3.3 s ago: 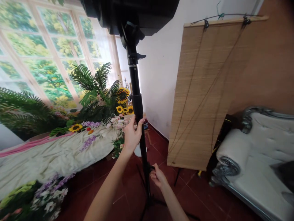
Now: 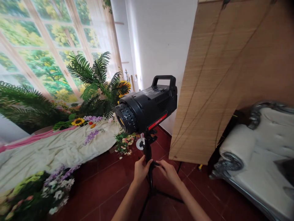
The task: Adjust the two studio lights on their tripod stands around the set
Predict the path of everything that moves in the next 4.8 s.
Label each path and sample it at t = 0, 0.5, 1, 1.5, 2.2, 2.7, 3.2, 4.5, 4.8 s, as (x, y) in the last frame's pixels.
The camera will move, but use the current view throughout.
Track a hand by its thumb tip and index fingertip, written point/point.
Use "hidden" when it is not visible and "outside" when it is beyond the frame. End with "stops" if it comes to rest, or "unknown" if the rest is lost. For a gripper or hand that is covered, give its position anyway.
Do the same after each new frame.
black ZHEYU studio light on tripod stand: (148, 151) (148, 152) (148, 152) (148, 153) (148, 152) (148, 151) (147, 147) (146, 100) (146, 97)
left hand: (152, 160)/(151, 157) (152, 162)/(151, 157) (152, 162)/(151, 158) (151, 162)/(150, 157) (151, 161)/(150, 157) (151, 160)/(151, 157) (151, 159)/(151, 153) (157, 167)/(161, 168) (159, 166)/(161, 167)
right hand: (158, 166)/(156, 164) (157, 167)/(157, 165) (158, 168)/(157, 166) (161, 171)/(156, 167) (157, 169)/(156, 164) (150, 167)/(150, 157) (148, 160)/(146, 156) (139, 121)/(140, 117) (140, 120)/(140, 116)

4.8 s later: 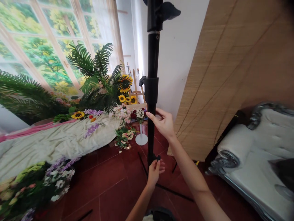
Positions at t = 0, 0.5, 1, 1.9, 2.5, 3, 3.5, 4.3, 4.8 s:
left hand: (161, 160)/(163, 162) (160, 157)/(164, 164) (161, 160)/(160, 158) (161, 157)/(164, 158) (159, 153)/(162, 162) (159, 160)/(159, 153) (159, 159)/(160, 154) (157, 158)/(160, 154) (158, 156)/(160, 156)

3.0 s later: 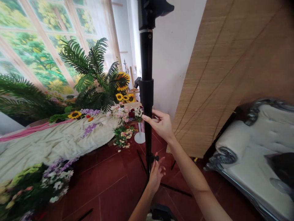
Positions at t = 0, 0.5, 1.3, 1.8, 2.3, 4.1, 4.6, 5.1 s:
black ZHEYU studio light on tripod stand: (147, 93) (148, 93) (151, 93) (153, 92) (152, 92) (156, 134) hidden hidden
left hand: (157, 161)/(157, 154) (157, 161)/(158, 155) (155, 160)/(158, 155) (156, 157)/(158, 157) (157, 155)/(160, 158) outside unknown

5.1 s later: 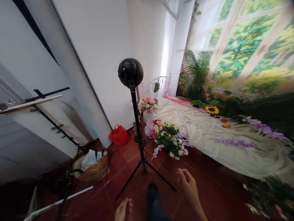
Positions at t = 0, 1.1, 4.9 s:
left hand: (129, 194)/(130, 200) (136, 112)/(135, 109) (136, 117)/(136, 115)
right hand: (179, 170)/(178, 175) (142, 133)/(144, 137) unknown

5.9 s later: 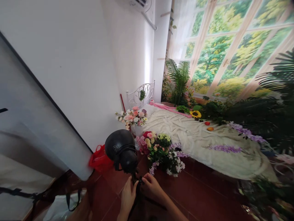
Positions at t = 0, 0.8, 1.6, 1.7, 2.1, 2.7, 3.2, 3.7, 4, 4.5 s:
round black lamp on tripod stand: (132, 170) (132, 174) (132, 175) (132, 174) (132, 174) (131, 175) (130, 164) (125, 125) (122, 105) (120, 97)
right hand: (142, 178)/(143, 181) (142, 179)/(144, 181) (142, 180)/(143, 180) (142, 180)/(143, 180) (142, 185)/(140, 177) (136, 185)/(133, 179) (131, 178)/(131, 175) (120, 156)/(124, 151) (116, 144)/(122, 138) (114, 138)/(121, 131)

